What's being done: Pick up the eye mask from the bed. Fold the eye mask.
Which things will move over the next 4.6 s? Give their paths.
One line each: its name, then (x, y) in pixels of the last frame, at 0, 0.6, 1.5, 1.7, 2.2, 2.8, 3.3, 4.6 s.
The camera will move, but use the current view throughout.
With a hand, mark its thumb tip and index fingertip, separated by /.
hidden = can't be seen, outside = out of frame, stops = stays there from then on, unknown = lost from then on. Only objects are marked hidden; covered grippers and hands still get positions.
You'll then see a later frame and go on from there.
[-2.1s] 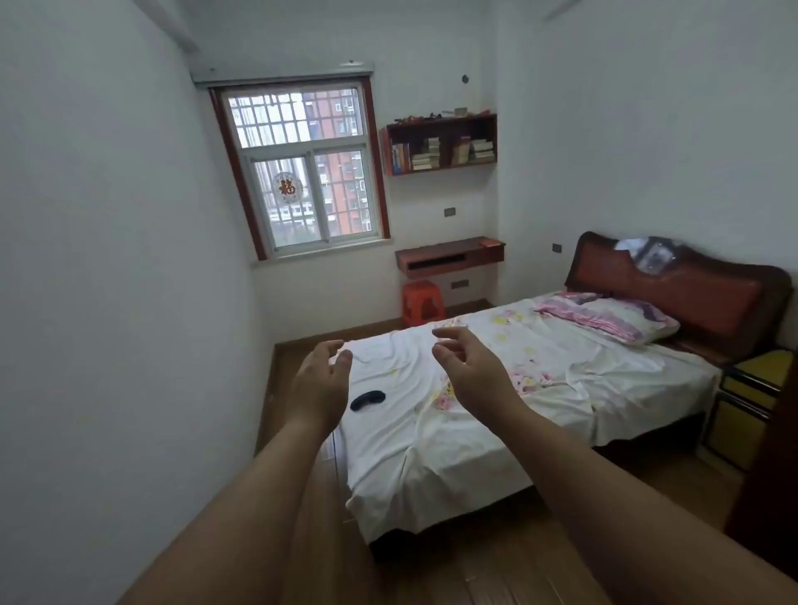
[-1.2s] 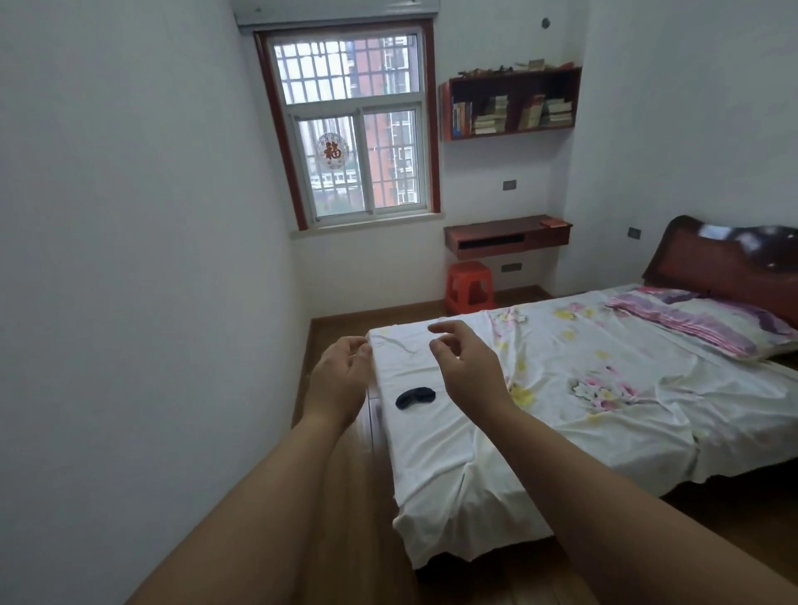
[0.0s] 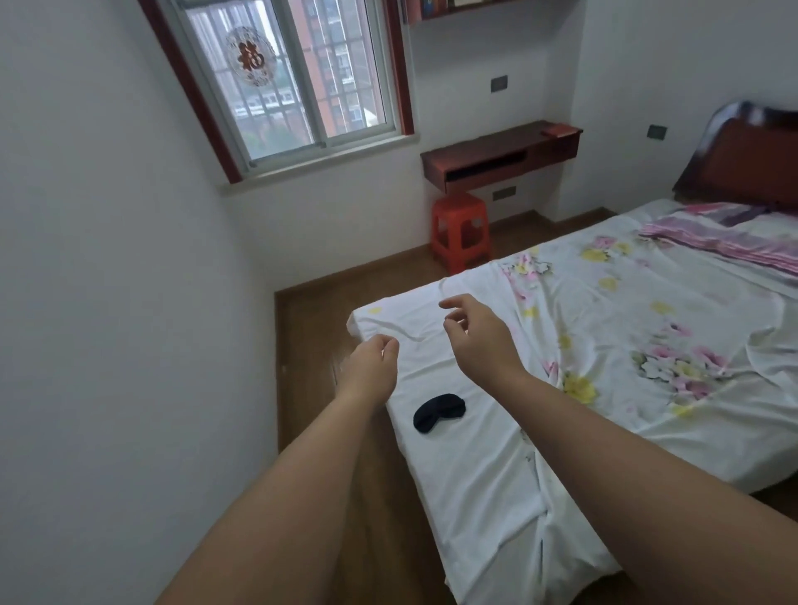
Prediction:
black and light blue eye mask: (438, 410) (438, 410) (438, 410) (438, 410) (436, 411) (436, 379) (440, 284) (436, 236)
left hand: (391, 338)/(397, 345) (402, 304)/(404, 306) (417, 373)/(421, 356) (426, 390)/(427, 375) (422, 408)/(419, 404) (421, 370)/(419, 370) (422, 267)/(423, 272) (441, 225)/(447, 235)
right hand: (452, 318)/(442, 305) (423, 294)/(424, 285) (437, 366)/(442, 361) (452, 382)/(452, 378) (463, 403)/(464, 394) (461, 379)/(459, 381) (469, 287)/(470, 286) (446, 228)/(439, 224)

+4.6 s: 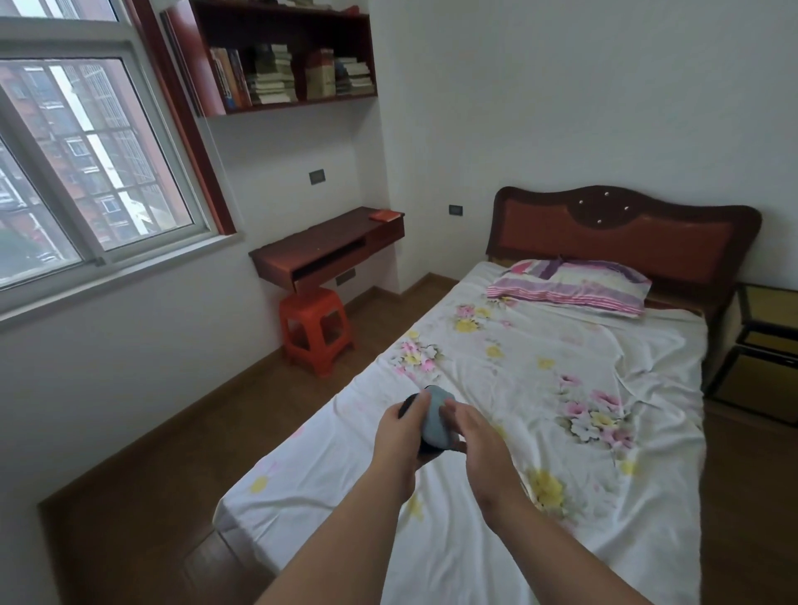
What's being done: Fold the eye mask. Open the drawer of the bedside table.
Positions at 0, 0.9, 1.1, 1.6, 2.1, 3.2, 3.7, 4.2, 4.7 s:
black and light blue eye mask: (433, 418) (456, 471) (472, 483) (518, 452) (734, 501) outside outside outside outside
left hand: (426, 395)/(432, 404) (440, 463)/(445, 452) (451, 482)/(461, 471) (493, 443)/(504, 434) (681, 479)/(706, 478) outside outside outside outside
right hand: (456, 408)/(438, 402) (464, 472)/(460, 456) (481, 483)/(477, 463) (528, 450)/(530, 434) (743, 505)/(748, 481) outside outside outside outside

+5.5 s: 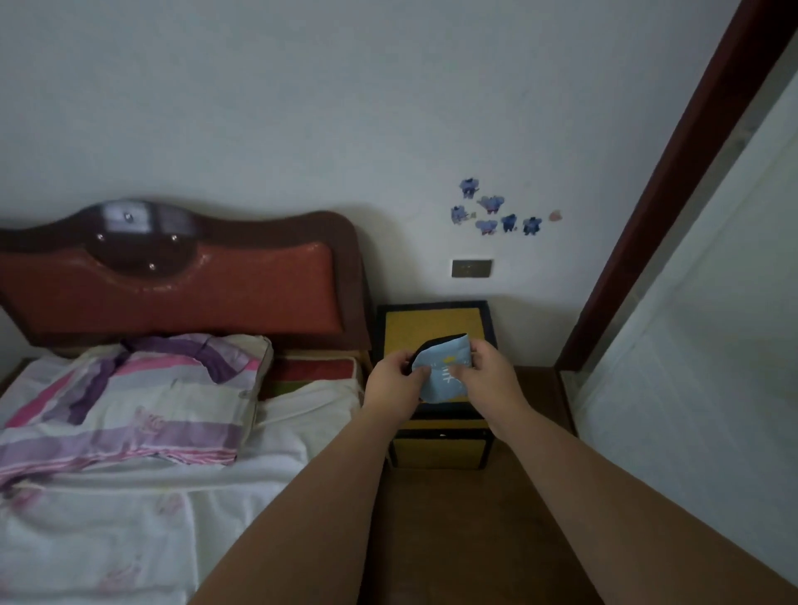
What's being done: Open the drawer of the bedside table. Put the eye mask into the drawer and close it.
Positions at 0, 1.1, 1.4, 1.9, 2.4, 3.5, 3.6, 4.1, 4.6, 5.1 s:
black and light blue eye mask: (441, 368) (457, 415) (454, 412) (454, 416) (452, 424) (444, 425) (444, 425) (444, 424) (441, 417) (441, 417)
yellow and black bedside table drawer: (439, 424) (426, 425) (424, 424) (430, 435) (432, 454) (442, 460) stops
left hand: (424, 365)/(422, 359) (429, 428)/(435, 425) (430, 427)/(436, 424) (428, 446)/(432, 444) (429, 480)/(434, 474) (432, 434)/(427, 426) (430, 434)/(426, 426) (434, 446)/(428, 427) (417, 428)/(417, 444) (414, 466)/(417, 474)
right hand: (452, 364)/(453, 348) (463, 411)/(466, 401) (460, 410)/(461, 401) (463, 415)/(464, 408) (461, 426)/(463, 416) (461, 435)/(471, 423) (459, 436)/(460, 428) (447, 445)/(450, 441) (468, 434)/(467, 435) (474, 467)/(475, 468)

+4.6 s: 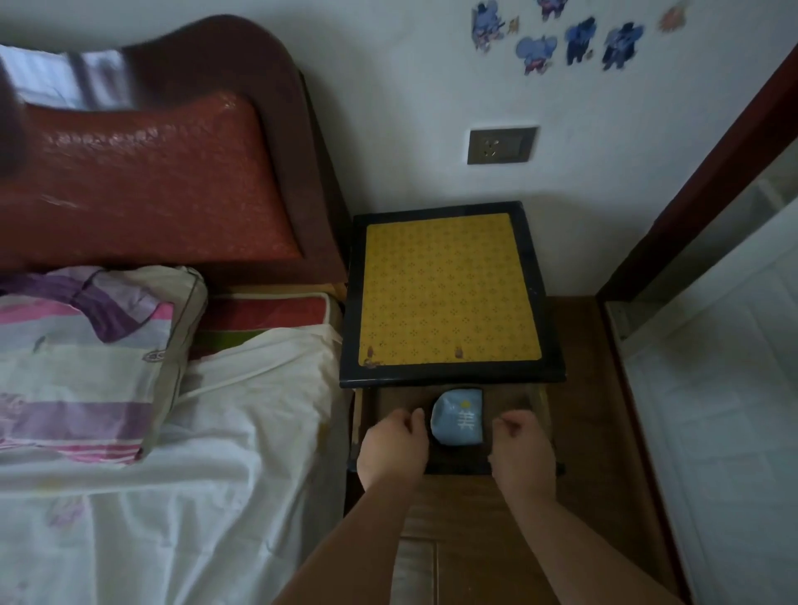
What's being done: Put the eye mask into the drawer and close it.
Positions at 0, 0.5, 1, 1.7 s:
yellow and black bedside table drawer: (455, 452) (454, 452) (456, 422) (456, 391)
left hand: (415, 408)/(416, 433) (412, 463)/(417, 474) (412, 429)/(420, 428) (414, 383)/(420, 378)
right hand: (499, 417)/(496, 418) (508, 470)/(508, 466) (507, 432)/(505, 429) (497, 389)/(500, 378)

